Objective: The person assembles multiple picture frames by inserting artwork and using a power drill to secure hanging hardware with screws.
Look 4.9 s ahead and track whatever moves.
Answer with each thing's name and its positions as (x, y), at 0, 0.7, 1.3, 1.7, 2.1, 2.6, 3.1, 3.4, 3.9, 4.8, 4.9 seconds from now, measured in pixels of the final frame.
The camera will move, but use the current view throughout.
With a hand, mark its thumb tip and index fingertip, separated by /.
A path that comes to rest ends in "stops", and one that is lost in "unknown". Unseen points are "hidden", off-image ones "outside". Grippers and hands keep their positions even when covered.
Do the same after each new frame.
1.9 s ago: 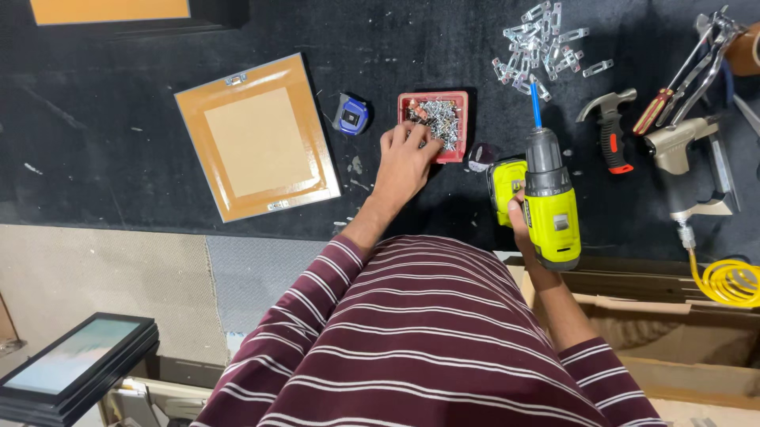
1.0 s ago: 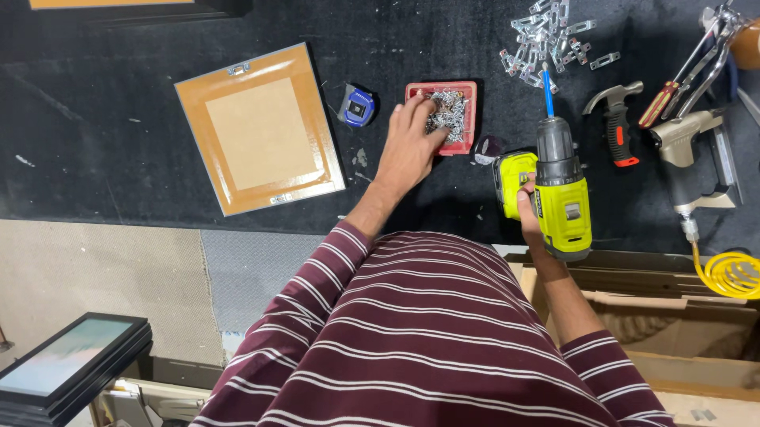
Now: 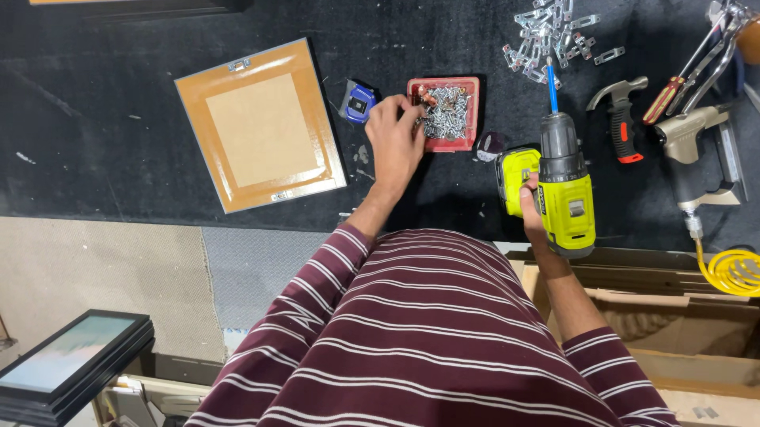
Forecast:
lime green cordless drill: (563, 199) (560, 199) (561, 205) (498, 223) (408, 236) (358, 246) (344, 245) (285, 245) (233, 229) stops
small silver screw: hidden hidden (414, 124) (336, 169) (249, 195) (185, 219) (195, 212) (217, 201) (263, 199) (239, 210) (238, 210)
left hand: (421, 128)/(422, 120) (451, 98)/(452, 101) (409, 125)/(412, 120) (323, 165)/(320, 159) (245, 193)/(242, 186) (184, 217)/(181, 210) (196, 214)/(195, 204) (220, 203)/(221, 199) (259, 193)/(270, 194) (268, 195)/(283, 193) (268, 195)/(283, 193)
right hand: (522, 188)/(525, 185) (523, 192)/(526, 188) (518, 198)/(538, 190) (470, 243)/(481, 226) (384, 258)/(391, 247) (336, 271)/(343, 270) (329, 275)/(339, 269) (284, 271)/(288, 258) (220, 251)/(254, 232) (226, 257)/(258, 232) (224, 257)/(256, 232)

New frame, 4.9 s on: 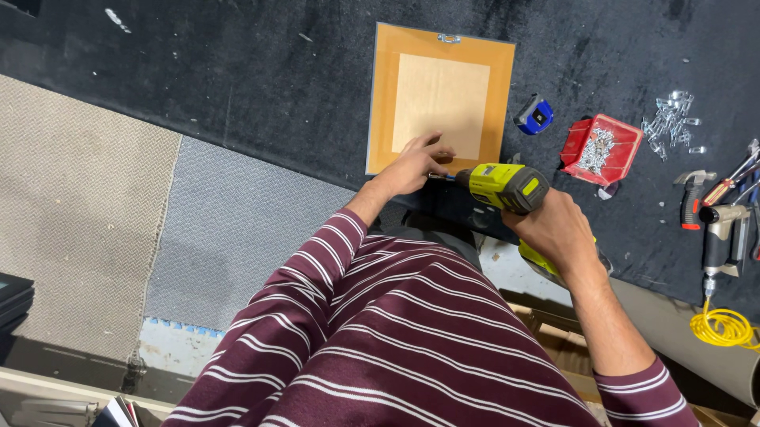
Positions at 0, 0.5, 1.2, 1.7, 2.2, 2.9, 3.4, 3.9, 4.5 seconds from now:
lime green cordless drill: (507, 190) (502, 190) (496, 189) (491, 185) (488, 186) (489, 193) (506, 199) (616, 243) (699, 241)
left hand: (428, 172)/(451, 175) (432, 170)/(450, 168) (436, 173)/(442, 139) (434, 173)/(441, 138) (435, 173)/(440, 138) (433, 173)/(441, 139) (442, 176)/(452, 143) (454, 153)/(462, 133) (630, 147)/(640, 144)
right hand: (501, 215)/(522, 200) (496, 212)/(513, 200) (496, 210)/(516, 200) (493, 207)/(509, 194) (489, 207)/(505, 197) (496, 213)/(505, 204) (514, 219)/(517, 207) (615, 256)/(606, 236) (671, 237)/(678, 230)

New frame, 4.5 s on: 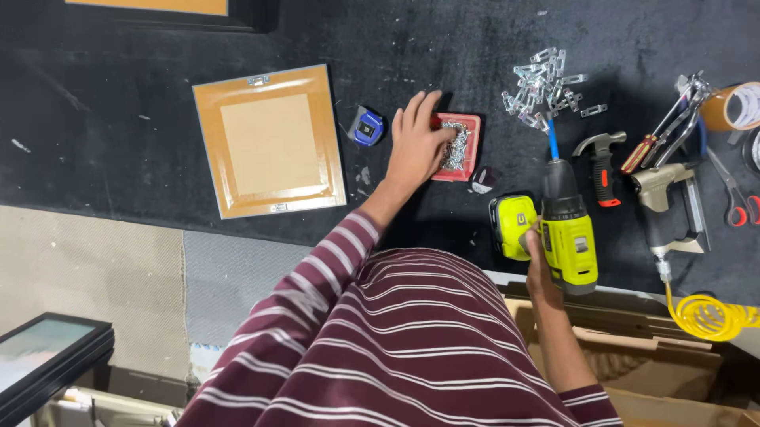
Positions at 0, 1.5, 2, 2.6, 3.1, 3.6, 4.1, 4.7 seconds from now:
lime green cordless drill: (564, 230) (554, 236) (554, 228) (517, 229) (430, 236) (332, 258) (299, 261) (219, 238)
small silver screw: hidden hidden hidden (366, 181) (249, 196) (173, 205) (158, 204) (256, 209)
left hand: (442, 144)/(454, 137) (461, 136)/(453, 142) (466, 130)/(467, 131) (365, 179)/(366, 187) (245, 193)/(257, 191) (170, 205)/(178, 210) (155, 202)/(159, 202) (251, 207)/(258, 210)
right hand: (531, 230)/(541, 220) (522, 245)/(543, 225) (516, 233)/(534, 226) (488, 256)/(503, 237) (401, 264)/(412, 245) (322, 278)/(333, 262) (282, 274)/(292, 262) (203, 268)/(246, 258)

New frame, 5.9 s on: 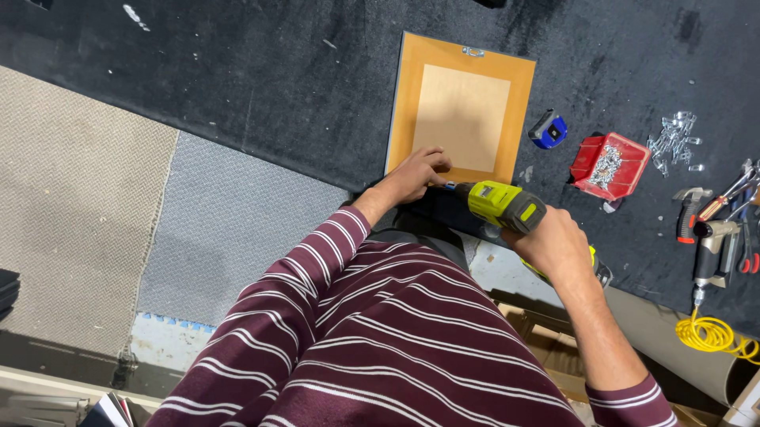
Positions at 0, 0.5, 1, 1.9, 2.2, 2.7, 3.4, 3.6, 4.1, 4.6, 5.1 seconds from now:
lime green cordless drill: (505, 208) (499, 207) (497, 209) (497, 207) (490, 213) (593, 232) (681, 259) (693, 263) (661, 237) stops
black picture frame with beige abstract art and brown paper back: (460, 116) (460, 116) (460, 116) (460, 116) (460, 116) (465, 120) (490, 195) (537, 183) (489, 124) (341, 58) outside
left hand: (428, 182)/(450, 183) (422, 169)/(450, 162) (425, 173)/(450, 168) (426, 172)/(449, 168) (434, 181)/(449, 174) (449, 209)/(463, 185) (496, 262)/(508, 253) (572, 230)/(579, 216) (419, 177)/(418, 160) (185, 96)/(196, 79) outside
right hand: (500, 232)/(524, 225) (492, 231)/(516, 221) (494, 234)/(515, 222) (502, 227)/(512, 220) (504, 232)/(504, 221) (596, 257)/(604, 240) (679, 258)/(696, 255) (680, 267)/(707, 262) unknown

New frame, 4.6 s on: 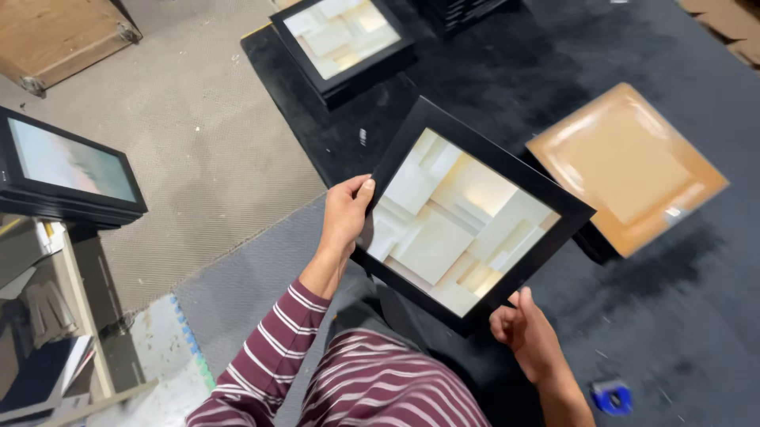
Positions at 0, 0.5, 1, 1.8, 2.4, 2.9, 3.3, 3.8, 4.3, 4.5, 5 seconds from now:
black picture frame with beige abstract art and brown paper back: (463, 218) (365, 81) (323, 41) (347, 25) (342, 36) stops
black picture frame with brown paper back: (626, 167) (626, 167) (626, 167) (626, 167) (626, 167) (626, 167) (621, 181) (629, 186) (611, 258) (506, 340) (499, 337)
left hand: (371, 181)/(382, 177) (309, 23)/(284, 25) outside (302, 19)/(278, 5) (306, 26)/(285, 13) (269, 28)/(261, 36) outside (327, 112)/(334, 92) (408, 199)/(435, 217) (435, 283)/(446, 290) (430, 336)/(456, 320)
right hand: (525, 288)/(513, 310) (382, 142)/(370, 156) (392, 26)/(412, 26) outside outside (478, 86)/(489, 62) (558, 186)/(571, 164) (573, 203)/(583, 175) (662, 365)/(645, 336) outside (552, 408)/(554, 389)

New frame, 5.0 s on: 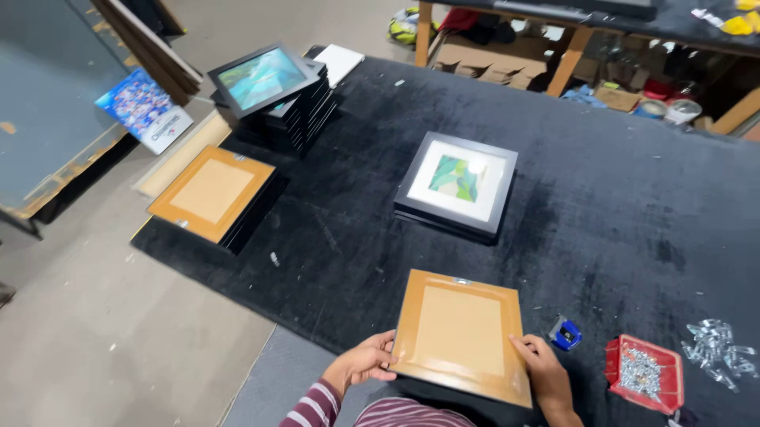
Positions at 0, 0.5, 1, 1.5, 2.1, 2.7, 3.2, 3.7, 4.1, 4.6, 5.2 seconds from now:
black picture frame with brown paper back: (461, 334) (462, 326) (492, 310) stops
blue tape measure: (565, 333) (561, 339) (511, 349) (432, 397) (414, 367) (418, 366) (418, 361) (419, 361) (420, 379) (484, 306) (571, 331)
left hand: (398, 364)/(412, 338) (398, 333)/(403, 314) (447, 327)/(448, 320) (460, 382)/(457, 382) (428, 356)/(429, 367) (433, 353)/(433, 360) (432, 354)/(432, 362) (430, 357)/(431, 366) (443, 361)/(440, 374) (500, 286)/(499, 299) (590, 308)/(589, 314)
right hand: (525, 359)/(514, 343) (545, 343)/(563, 318) (491, 348)/(515, 333) (438, 398)/(444, 404) (486, 361)/(494, 360) (496, 360)/(502, 363) (495, 361)/(498, 362) (496, 371)/(497, 371) (477, 376)/(484, 373) (468, 389)/(465, 407) (640, 390)/(637, 383)

